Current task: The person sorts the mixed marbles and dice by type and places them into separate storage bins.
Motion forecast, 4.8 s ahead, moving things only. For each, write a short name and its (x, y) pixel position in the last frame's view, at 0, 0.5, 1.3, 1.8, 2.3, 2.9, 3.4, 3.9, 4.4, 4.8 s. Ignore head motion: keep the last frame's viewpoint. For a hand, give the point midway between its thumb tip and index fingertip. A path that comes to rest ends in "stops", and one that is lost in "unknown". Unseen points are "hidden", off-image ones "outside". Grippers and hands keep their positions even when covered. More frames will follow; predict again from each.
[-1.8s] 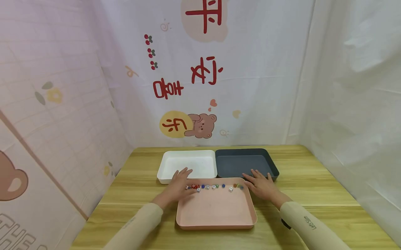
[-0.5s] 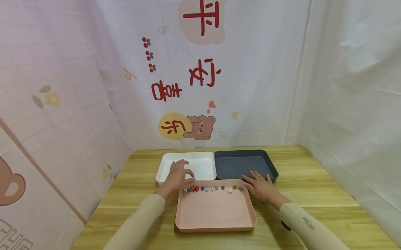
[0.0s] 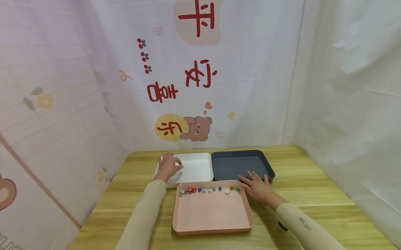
red die: (190, 190) (190, 190) (190, 190) (190, 190) (190, 190) (190, 190) (191, 190) (191, 184) (182, 169) (174, 165)
left hand: (182, 168) (182, 167) (180, 169) (184, 175) (188, 188) (189, 193) (191, 194) (190, 186) (181, 172) (174, 167)

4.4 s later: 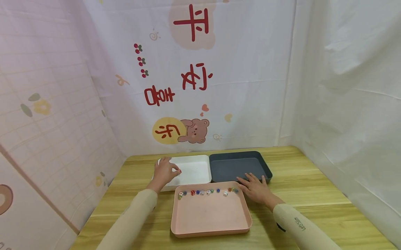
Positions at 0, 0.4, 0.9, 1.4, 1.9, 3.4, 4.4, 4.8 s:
red die: (180, 172) (172, 167) (173, 171) stops
left hand: (179, 174) (172, 169) (174, 172) (173, 170) (179, 168) (192, 195) (194, 195) (191, 189)

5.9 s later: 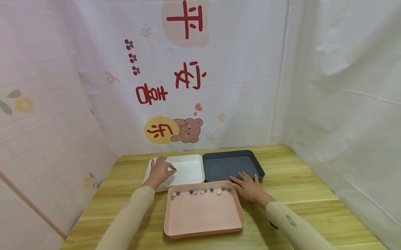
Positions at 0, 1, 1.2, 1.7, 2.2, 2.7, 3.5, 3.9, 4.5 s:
left hand: (175, 173) (176, 169) (176, 168) (175, 173) (174, 184) (170, 194) stops

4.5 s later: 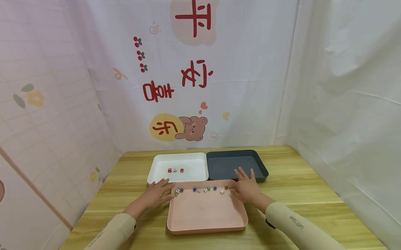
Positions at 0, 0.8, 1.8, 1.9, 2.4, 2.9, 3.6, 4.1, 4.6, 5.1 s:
teal glass marble: (232, 190) hidden (233, 164) (232, 164) (230, 166) (231, 166) hidden hidden (231, 162) (231, 162)
right hand: (232, 190) (232, 191) (234, 166) (233, 166) (230, 167) (232, 165) (232, 167) (228, 171) (226, 183) (228, 190)

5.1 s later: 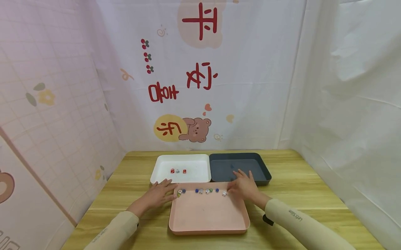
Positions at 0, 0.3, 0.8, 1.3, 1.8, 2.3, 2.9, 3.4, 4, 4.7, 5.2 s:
orange glass marble: (229, 190) (229, 191) (229, 191) (226, 186) (229, 177) (236, 171) (235, 170) (234, 169) (237, 170) (233, 164) (233, 164)
right hand: (230, 192) (230, 193) (229, 194) (227, 189) (230, 180) (237, 172) (236, 171) (236, 169) (238, 169) (236, 171) (231, 178)

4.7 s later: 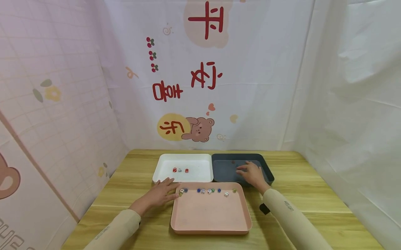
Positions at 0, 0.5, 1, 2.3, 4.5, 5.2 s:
yellow-green glass marble: (234, 191) (234, 191) (234, 191) (235, 192) (244, 170) (242, 168)
right hand: (238, 172) (234, 178) (233, 191) (235, 195) (244, 171) (243, 170)

